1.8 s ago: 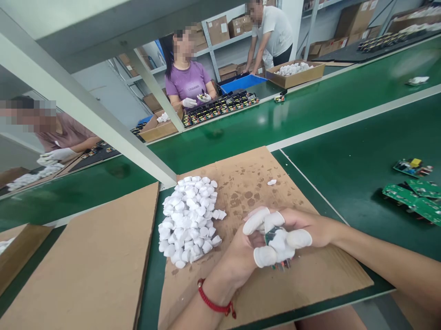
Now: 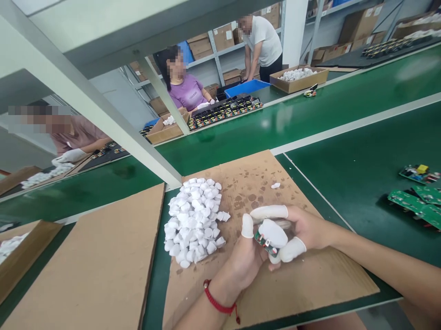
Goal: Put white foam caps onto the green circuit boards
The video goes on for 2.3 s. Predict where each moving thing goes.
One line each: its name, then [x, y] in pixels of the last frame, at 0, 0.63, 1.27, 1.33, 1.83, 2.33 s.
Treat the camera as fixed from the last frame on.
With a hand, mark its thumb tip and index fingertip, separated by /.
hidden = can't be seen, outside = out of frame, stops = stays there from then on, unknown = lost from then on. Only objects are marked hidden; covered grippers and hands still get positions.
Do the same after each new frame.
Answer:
green circuit board with white cap: [271, 237] [260, 254] [271, 140] [272, 140] [268, 145] [268, 145]
left hand: [250, 212]/[281, 239] [244, 214]/[272, 221] [244, 205]/[270, 213] [246, 206]/[272, 213] [260, 212]/[280, 221] [264, 214]/[280, 225]
right hand: [286, 271]/[250, 219] [270, 280]/[247, 240] [267, 136]/[270, 138] [266, 138]/[268, 139] unknown

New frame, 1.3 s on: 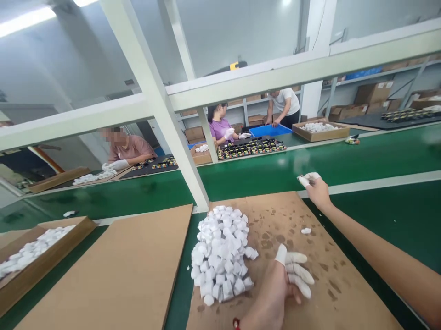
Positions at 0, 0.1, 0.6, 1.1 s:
left hand: [280, 241]/[305, 258] [282, 242]/[307, 259] [296, 253]/[316, 272] [301, 256]/[318, 276]

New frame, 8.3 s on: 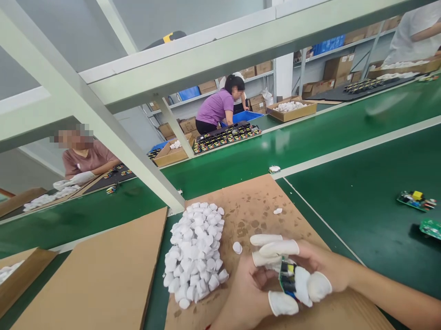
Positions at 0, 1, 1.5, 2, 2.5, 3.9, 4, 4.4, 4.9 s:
green circuit board with yellow transformer: [291, 279] [290, 282] [285, 278] [287, 272] [288, 268] [298, 287] [299, 290] [298, 290] [291, 284]
white foam cap: [302, 285] [296, 275] [288, 270] [292, 269] [290, 261] [305, 296] [306, 301] [308, 294] [298, 282]
left hand: [305, 318]/[290, 251] [309, 306]/[292, 265] outside/[293, 260] [302, 297]/[289, 257] [297, 271]/[287, 243] outside/[299, 268] outside/[308, 281] outside/[299, 268] [302, 316]/[292, 252]
right hand: [309, 305]/[261, 261] [293, 280]/[269, 285] unknown

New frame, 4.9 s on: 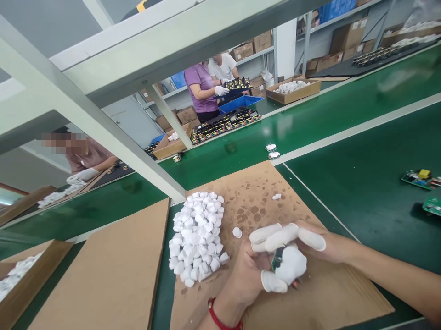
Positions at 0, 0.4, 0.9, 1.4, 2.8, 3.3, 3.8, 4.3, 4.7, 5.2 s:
green circuit board with yellow transformer: [285, 266] [286, 271] [271, 254] [270, 253] [282, 276] [284, 271] [283, 267] [281, 261] [280, 259] [275, 259]
white foam cap: [291, 264] [292, 266] [269, 243] [267, 240] [284, 274] [285, 266] [284, 262] [281, 254] [282, 255] [278, 253]
left hand: [295, 293]/[287, 236] [293, 275]/[292, 245] [267, 245]/[281, 234] [269, 241]/[280, 237] [296, 286]/[293, 234] [296, 279]/[292, 240] [297, 276]/[289, 238] [291, 265]/[292, 243] [286, 265]/[291, 244] [265, 234]/[292, 248]
right hand: [300, 237]/[266, 257] [298, 242]/[268, 261] [289, 243]/[257, 233] [277, 246]/[253, 227] [308, 274]/[274, 276] [294, 261]/[269, 267] [293, 262]/[276, 270] [283, 257]/[264, 259] [281, 282]/[254, 252] [303, 291]/[256, 238]

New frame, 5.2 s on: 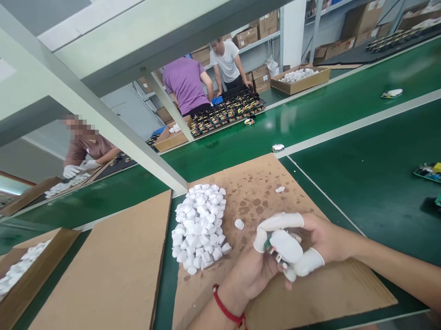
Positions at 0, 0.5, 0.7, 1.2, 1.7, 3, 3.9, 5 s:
green circuit board with yellow transformer: hidden hidden hidden hidden [288, 137] [344, 111] stops
green circuit board with yellow transformer: [430, 171] [430, 171] [430, 171] [430, 171] [430, 171] [430, 171] [331, 193] [275, 289]
white foam cap: hidden hidden hidden hidden [288, 135] [345, 108] stops
left hand: [268, 226]/[295, 240] [264, 225]/[285, 252] [262, 225]/[292, 245] [266, 221]/[279, 218] [270, 225]/[274, 216] [306, 290]/[305, 266] [291, 245]/[293, 225] [304, 292]/[307, 276]
right hand: [307, 282]/[259, 230] [303, 271]/[260, 229] [292, 250]/[254, 220] [275, 230]/[263, 214] [285, 145]/[288, 142] [296, 205]/[290, 208] [326, 199]/[321, 187] [226, 197]/[222, 191]

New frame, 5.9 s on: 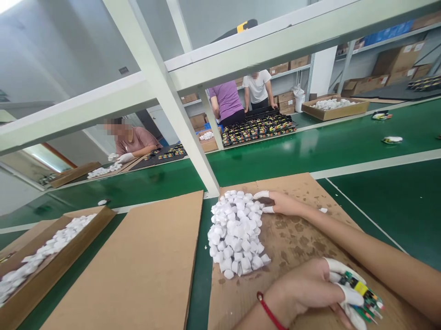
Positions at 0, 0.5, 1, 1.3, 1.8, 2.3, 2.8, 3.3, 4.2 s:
green circuit board with yellow transformer: [360, 293] [360, 291] [327, 242] [323, 225] [325, 222] [333, 224] [362, 243] [362, 249] [377, 271]
white foam cap: [261, 204] [266, 206] [324, 215] [334, 210] [338, 215] [340, 211] [359, 243] [372, 257] [393, 282]
left hand: [380, 307]/[372, 305] [383, 320]/[369, 275] [334, 242]/[324, 229] [331, 241]/[310, 217] [308, 222]/[306, 215] [312, 226]/[313, 221] [358, 256]/[359, 241] [370, 269]/[360, 259] [392, 325]/[362, 259]
right hand: [262, 210]/[253, 202] [267, 212]/[265, 210] [323, 221]/[314, 217] [333, 214]/[329, 214] [335, 219]/[322, 213] [339, 218]/[324, 201] [361, 266]/[343, 232] [392, 287]/[373, 268] [420, 310]/[364, 301]

